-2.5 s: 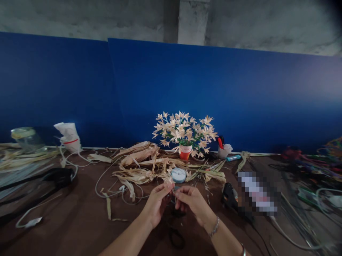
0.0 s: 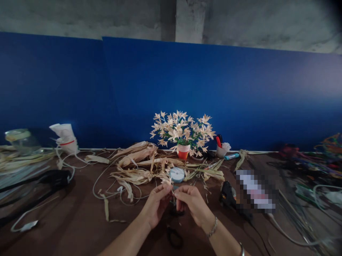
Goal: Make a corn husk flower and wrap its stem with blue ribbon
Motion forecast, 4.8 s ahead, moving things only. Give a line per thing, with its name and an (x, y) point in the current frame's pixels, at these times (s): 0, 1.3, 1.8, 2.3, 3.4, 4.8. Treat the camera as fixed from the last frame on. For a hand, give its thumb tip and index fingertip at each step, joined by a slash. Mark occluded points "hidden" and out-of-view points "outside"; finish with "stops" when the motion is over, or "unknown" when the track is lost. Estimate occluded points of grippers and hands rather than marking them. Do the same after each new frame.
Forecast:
small corn husk flower: (168, 181) (169, 182) (168, 182) (168, 182) (169, 180) (181, 183)
left hand: (172, 187)/(170, 192) (171, 187)/(172, 189) (172, 188)/(172, 191) (173, 188)/(172, 193) (174, 189)/(176, 189) (178, 191)/(179, 194)
right hand: (175, 192)/(176, 200) (174, 192)/(176, 199) (175, 191)/(175, 199) (175, 190)/(174, 198) (173, 191)/(173, 192) (179, 186)/(180, 191)

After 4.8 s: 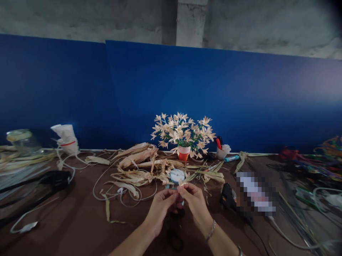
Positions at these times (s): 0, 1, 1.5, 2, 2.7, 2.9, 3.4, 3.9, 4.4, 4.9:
small corn husk flower: (181, 184) (175, 178) (176, 181) (177, 184) stops
black hot glue gun: (228, 196) (228, 197) (197, 198) (188, 202) (188, 201) (188, 202) (187, 204) (185, 208) stops
left hand: (178, 193)/(180, 196) (174, 191)/(174, 198) (173, 191)/(172, 196) (172, 193)/(173, 198) (172, 193)/(172, 199) (172, 193)/(173, 198) (173, 198)/(174, 201) (172, 196)/(172, 199) stops
right hand: (179, 187)/(180, 193) (235, 205)/(234, 194) (198, 198)/(196, 196) (189, 205)/(188, 204) (191, 205)/(189, 204) stops

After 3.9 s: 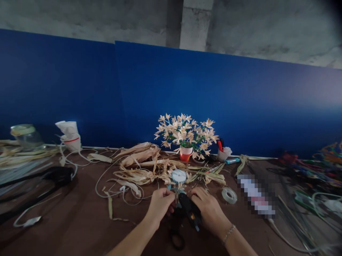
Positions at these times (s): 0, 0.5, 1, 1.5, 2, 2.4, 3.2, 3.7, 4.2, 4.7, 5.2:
small corn husk flower: (179, 187) (180, 186) (180, 186) (180, 185) (179, 180) (192, 208) (167, 175) (167, 180) (169, 179) (175, 177) (179, 181)
black hot glue gun: (188, 208) (190, 207) (191, 207) (191, 206) (208, 197) (219, 182) (234, 200) stops
light blue ribbon: (178, 201) (178, 201) (178, 201) (178, 201) (178, 201) (178, 201) (177, 199) (173, 202) (175, 203) (179, 208) (180, 208)
left hand: (175, 196)/(174, 199) (174, 195)/(175, 199) (173, 195)/(175, 199) (174, 195)/(175, 200) (175, 189)/(174, 195) (182, 210)/(178, 211) (164, 179)/(164, 183) (160, 176)/(161, 181) (169, 183)/(167, 186) (173, 187)/(171, 190) (176, 189)/(176, 194)
right hand: (195, 204)/(192, 205) (193, 205)/(190, 205) (194, 206)/(190, 205) (195, 207)/(190, 206) (213, 205)/(206, 197) (218, 195)/(214, 184) (210, 193)/(206, 192) (175, 184)/(175, 187) (180, 195)/(179, 193) (178, 194)/(181, 196) (178, 188)/(181, 191)

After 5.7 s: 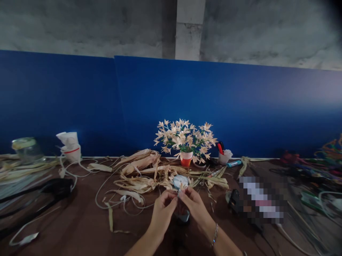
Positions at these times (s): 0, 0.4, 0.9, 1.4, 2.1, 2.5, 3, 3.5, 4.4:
small corn husk flower: (182, 187) (183, 187) (183, 187) (181, 186) (184, 190) (180, 192) (177, 190) (176, 190) (173, 188)

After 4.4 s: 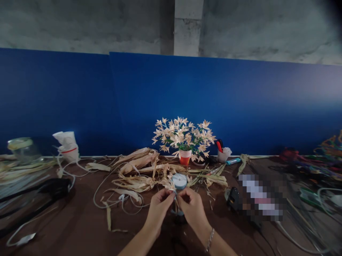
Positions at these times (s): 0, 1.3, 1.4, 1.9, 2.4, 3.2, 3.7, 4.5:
light blue ribbon: (178, 210) (176, 214) stops

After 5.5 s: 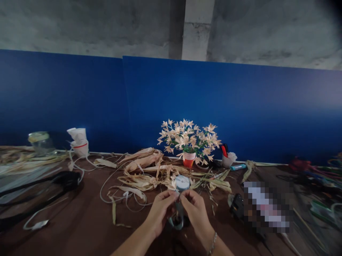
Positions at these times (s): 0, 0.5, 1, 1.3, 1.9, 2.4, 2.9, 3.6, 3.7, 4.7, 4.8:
small corn husk flower: (173, 187) (171, 187) (172, 187) (174, 188) (172, 189) (177, 192) (179, 194) (178, 197) (178, 197) (178, 201) (178, 201)
left hand: (178, 193)/(177, 199) (178, 194)/(175, 202) (178, 193)/(176, 200) (179, 194)/(176, 201) (178, 194)/(178, 200) (182, 199)/(180, 205) (178, 202)/(176, 205) (180, 204)/(179, 197) (181, 199)/(179, 196) stops
right hand: (180, 196)/(181, 201) (183, 198)/(181, 203) (180, 194)/(181, 204) (180, 199)/(182, 204) (182, 199)/(181, 204) (183, 194)/(181, 197) (187, 199)/(183, 192) (186, 201)/(181, 202) (185, 201)/(180, 202) (179, 204)/(179, 204) (180, 203)/(180, 206)

